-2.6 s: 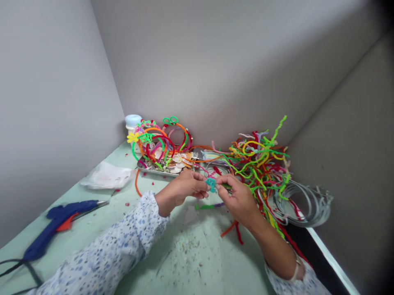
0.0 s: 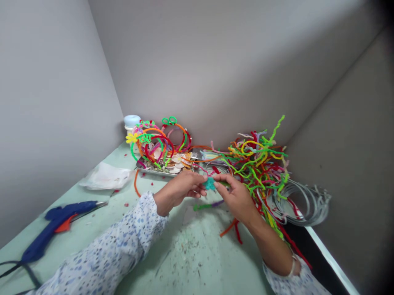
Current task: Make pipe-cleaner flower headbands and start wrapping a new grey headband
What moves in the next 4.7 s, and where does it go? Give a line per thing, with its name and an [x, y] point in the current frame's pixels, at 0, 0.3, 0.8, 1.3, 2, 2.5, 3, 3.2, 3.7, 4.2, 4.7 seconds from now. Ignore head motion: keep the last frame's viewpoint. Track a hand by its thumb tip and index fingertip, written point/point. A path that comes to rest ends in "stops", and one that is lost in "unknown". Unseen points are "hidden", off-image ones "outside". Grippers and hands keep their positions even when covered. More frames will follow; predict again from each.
pipe-cleaner headband with teal flower: [210, 188] [209, 187] [210, 186] [215, 187] [216, 184] [217, 183] [219, 191] [218, 191] [214, 194] [215, 196] [214, 201]
left hand: [210, 179]/[208, 184] [209, 184]/[207, 185] [205, 190]/[205, 189] [208, 175]/[208, 177] [211, 183]/[211, 183] [214, 191]/[217, 181] [217, 188]/[217, 191] [215, 186]/[214, 191] [212, 183]/[213, 187] [213, 186]/[215, 189] [211, 192]/[213, 195]
right hand: [217, 183]/[214, 180] [215, 189]/[215, 183] [221, 183]/[218, 178] [229, 176]/[223, 173] [228, 176]/[223, 171] [225, 173]/[216, 179] [221, 176]/[217, 187] [221, 177]/[215, 186] [216, 185]/[216, 186] [217, 187]/[213, 190] [216, 192]/[213, 198]

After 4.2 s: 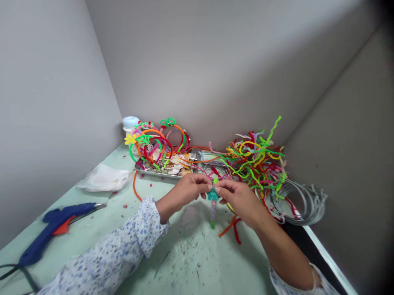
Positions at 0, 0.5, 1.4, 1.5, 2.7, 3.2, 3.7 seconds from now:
pipe-cleaner headband with teal flower: [214, 197] [213, 202] [212, 195] [212, 196] [217, 181] [215, 170] [210, 175]
left hand: [212, 188]/[214, 190] [210, 193]/[212, 196] [213, 185]/[212, 188] [212, 186]/[212, 189] [214, 196]/[212, 194] [204, 183]/[206, 183] [200, 186]/[202, 190]
right hand: [216, 189]/[212, 191] [215, 193]/[212, 199] [217, 183]/[215, 186] [215, 184]/[215, 188] [229, 173]/[225, 166] [231, 172]/[233, 164] [225, 171]/[223, 169]

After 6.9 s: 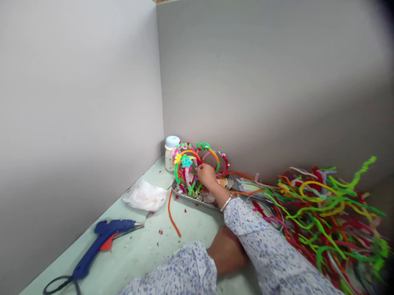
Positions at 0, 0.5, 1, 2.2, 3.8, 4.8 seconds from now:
bundle of grey headbands: outside outside outside [390, 288] outside outside
single grey headband: hidden hidden hidden hidden outside [380, 278]
right hand: [197, 169]/[197, 171] [199, 173]/[199, 171] [225, 189]/[223, 187] outside outside outside

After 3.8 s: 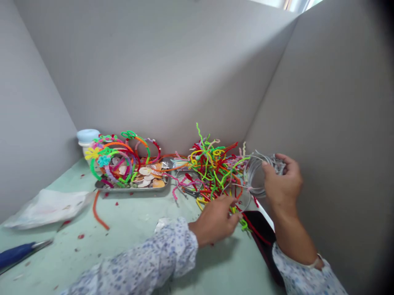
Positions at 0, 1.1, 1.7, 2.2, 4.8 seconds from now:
bundle of grey headbands: [263, 175] [257, 169] [259, 174] [251, 177] [238, 184]
single grey headband: [237, 197] [223, 187] [231, 191] [208, 199] [185, 186]
left hand: [241, 215]/[240, 203] [213, 180]/[213, 188] [235, 197]/[236, 201] [196, 181]/[199, 187] [168, 194]/[174, 199]
right hand: [267, 163]/[277, 155] [274, 163]/[280, 162] [264, 164]/[273, 158] [252, 171]/[258, 164] [192, 199]/[194, 194]

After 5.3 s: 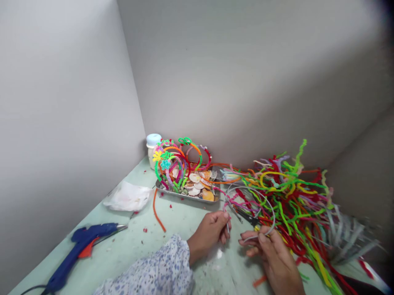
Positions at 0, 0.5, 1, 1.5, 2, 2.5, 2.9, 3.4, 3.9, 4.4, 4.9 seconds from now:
single grey headband: [250, 212] [253, 210] [253, 207] [251, 209] [252, 209] [256, 210] [250, 210] [250, 211] [314, 202] [241, 262] [241, 248]
left hand: [228, 211]/[232, 228] [241, 235]/[236, 228] [240, 230]/[239, 225] [243, 237]/[239, 234] [240, 232]/[240, 227] [235, 222]/[234, 224] [242, 240]/[240, 237] [232, 216]/[235, 221] [224, 207]/[233, 217] [217, 200]/[222, 208] [234, 209]/[236, 216]
right hand: [260, 235]/[258, 235] [253, 235]/[259, 229] [256, 234]/[260, 231] [255, 235]/[258, 230] [256, 236]/[259, 235] [255, 236]/[258, 234] [262, 232]/[259, 224] [264, 232]/[261, 226] [332, 226]/[333, 221] [266, 294]/outside [253, 290]/outside

